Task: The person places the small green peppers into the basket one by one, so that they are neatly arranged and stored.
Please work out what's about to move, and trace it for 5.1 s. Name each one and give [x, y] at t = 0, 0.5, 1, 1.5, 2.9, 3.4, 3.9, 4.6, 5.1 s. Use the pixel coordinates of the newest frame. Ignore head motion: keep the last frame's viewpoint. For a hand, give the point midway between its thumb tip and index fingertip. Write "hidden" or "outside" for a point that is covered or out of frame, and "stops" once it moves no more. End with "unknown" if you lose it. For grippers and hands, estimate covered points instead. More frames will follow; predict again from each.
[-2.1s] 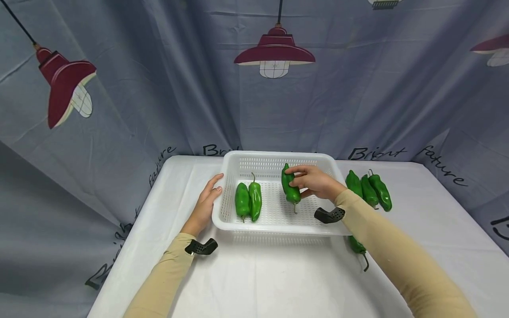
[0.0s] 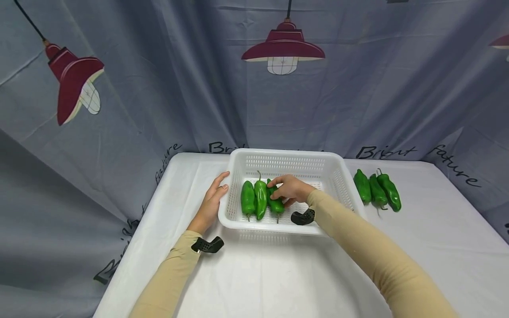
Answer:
right hand: [274, 193] [272, 193] [271, 194] [279, 189] [366, 166] [386, 178] [381, 203] [377, 216] [371, 221]

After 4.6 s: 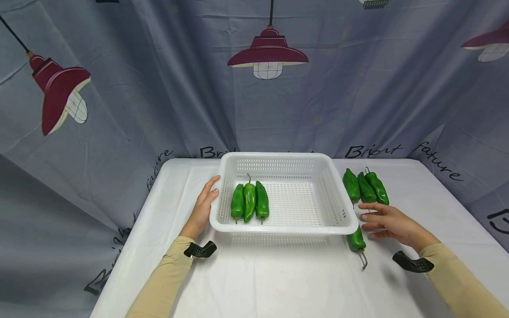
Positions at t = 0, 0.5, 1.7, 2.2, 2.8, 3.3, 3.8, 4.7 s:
small green pepper: [356, 237] [356, 237] [354, 239] [356, 237] [359, 233] [360, 228] [363, 215] [367, 191]
right hand: [366, 214] [360, 218] [352, 222] [352, 219] [357, 216] [359, 215] [363, 208] [371, 182]

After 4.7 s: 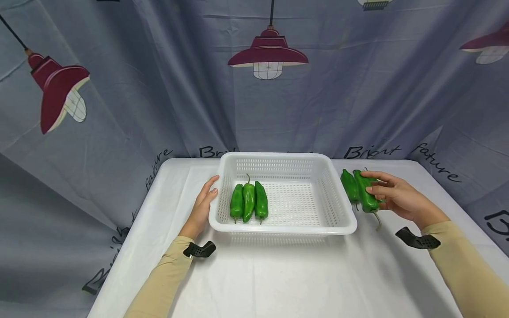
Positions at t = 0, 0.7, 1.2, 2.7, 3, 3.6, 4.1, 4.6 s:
small green pepper: [366, 192] [329, 184] [304, 185] [275, 198] stops
right hand: [370, 182] [331, 174] [305, 177] [274, 191] stops

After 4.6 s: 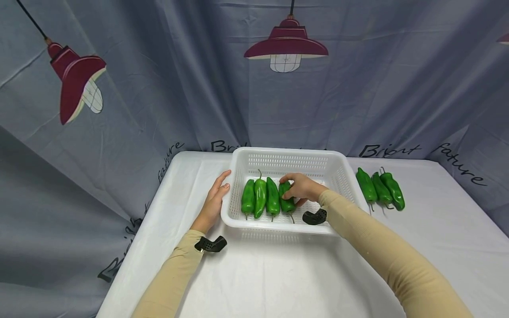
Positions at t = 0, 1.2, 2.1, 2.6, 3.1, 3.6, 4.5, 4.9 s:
right hand: [286, 191] [332, 159] [404, 161] [413, 170] [409, 180] [407, 182] [401, 187] [400, 188]

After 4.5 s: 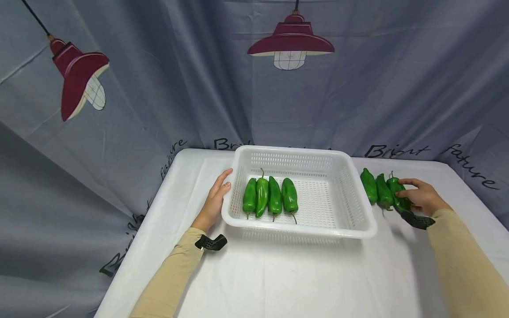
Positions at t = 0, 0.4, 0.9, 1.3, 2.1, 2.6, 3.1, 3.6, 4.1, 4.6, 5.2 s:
long green pepper: [398, 194] [398, 197] [399, 201] [401, 203] [393, 189] [376, 175] [351, 174] [334, 178] [321, 182] [316, 187] [307, 193]
right hand: [407, 188] [406, 190] [403, 195] [400, 196] [395, 178] [375, 165] [352, 164] [334, 169] [323, 173] [317, 180] [308, 185]

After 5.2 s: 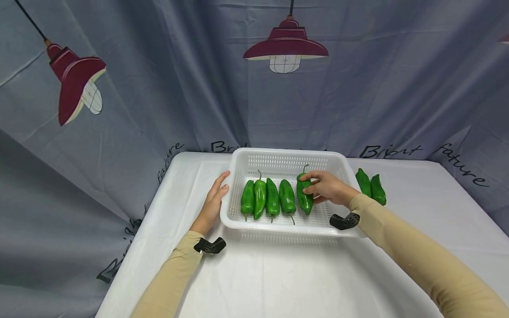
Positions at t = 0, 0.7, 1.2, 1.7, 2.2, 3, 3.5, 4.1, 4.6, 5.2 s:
long green pepper: [305, 193] [303, 201] stops
right hand: [306, 186] [303, 194] [301, 196] [310, 191] [329, 175] [368, 163] [395, 169] [393, 180] [389, 184] [384, 186]

